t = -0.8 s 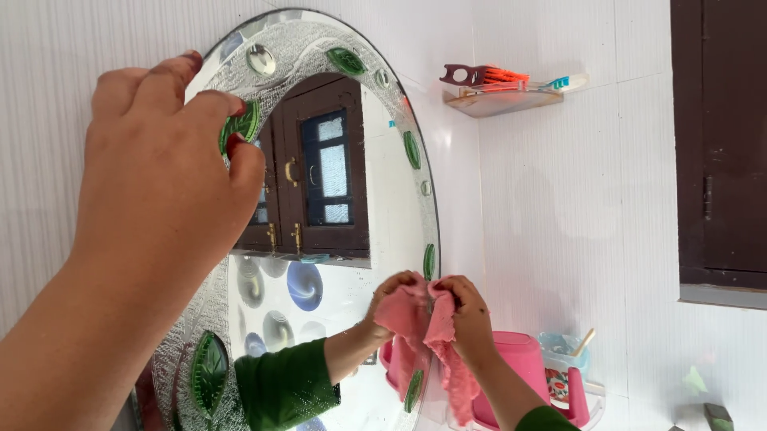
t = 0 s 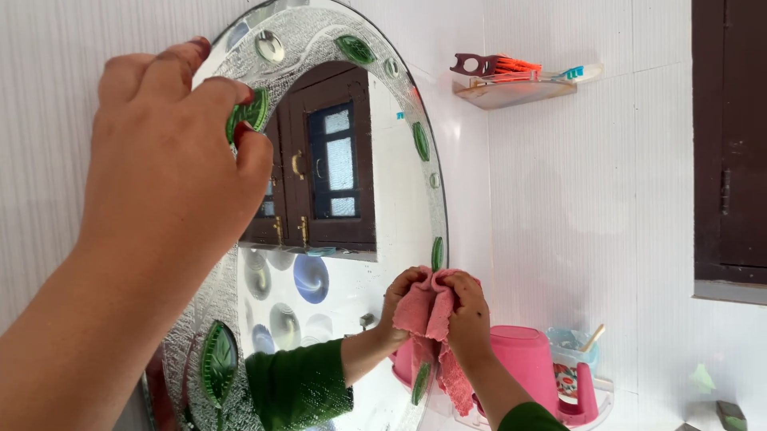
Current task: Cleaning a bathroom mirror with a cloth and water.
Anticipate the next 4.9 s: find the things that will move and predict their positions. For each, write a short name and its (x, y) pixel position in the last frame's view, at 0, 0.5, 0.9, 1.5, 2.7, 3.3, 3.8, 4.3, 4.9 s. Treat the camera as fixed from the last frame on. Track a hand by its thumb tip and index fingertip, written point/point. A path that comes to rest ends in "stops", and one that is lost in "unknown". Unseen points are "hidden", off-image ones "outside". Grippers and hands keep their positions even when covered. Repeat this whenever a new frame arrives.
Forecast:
pink cloth: (446, 339) (454, 338) (443, 342) (480, 322) (443, 363) (455, 380) (461, 311) (453, 370) (444, 401)
right hand: (444, 296)/(440, 283) (447, 282)/(443, 271) (436, 292)/(438, 282) (467, 281)/(450, 295) (433, 333)/(443, 300) (465, 324)/(456, 318) (462, 257)/(456, 252) (452, 308)/(450, 310) (431, 363)/(438, 346)

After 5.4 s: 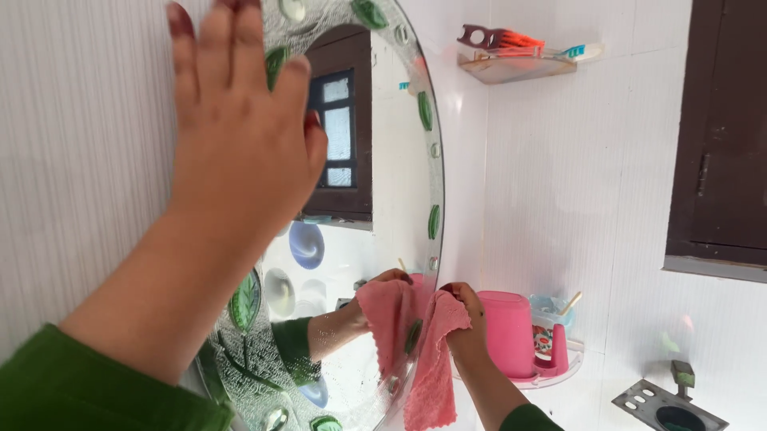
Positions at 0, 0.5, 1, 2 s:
pink cloth: (436, 353) (462, 398) outside outside
left hand: (310, 119)/(286, 68) (391, 424)/(375, 372) outside outside
right hand: (439, 300)/(438, 293) (461, 328)/(449, 328) outside outside

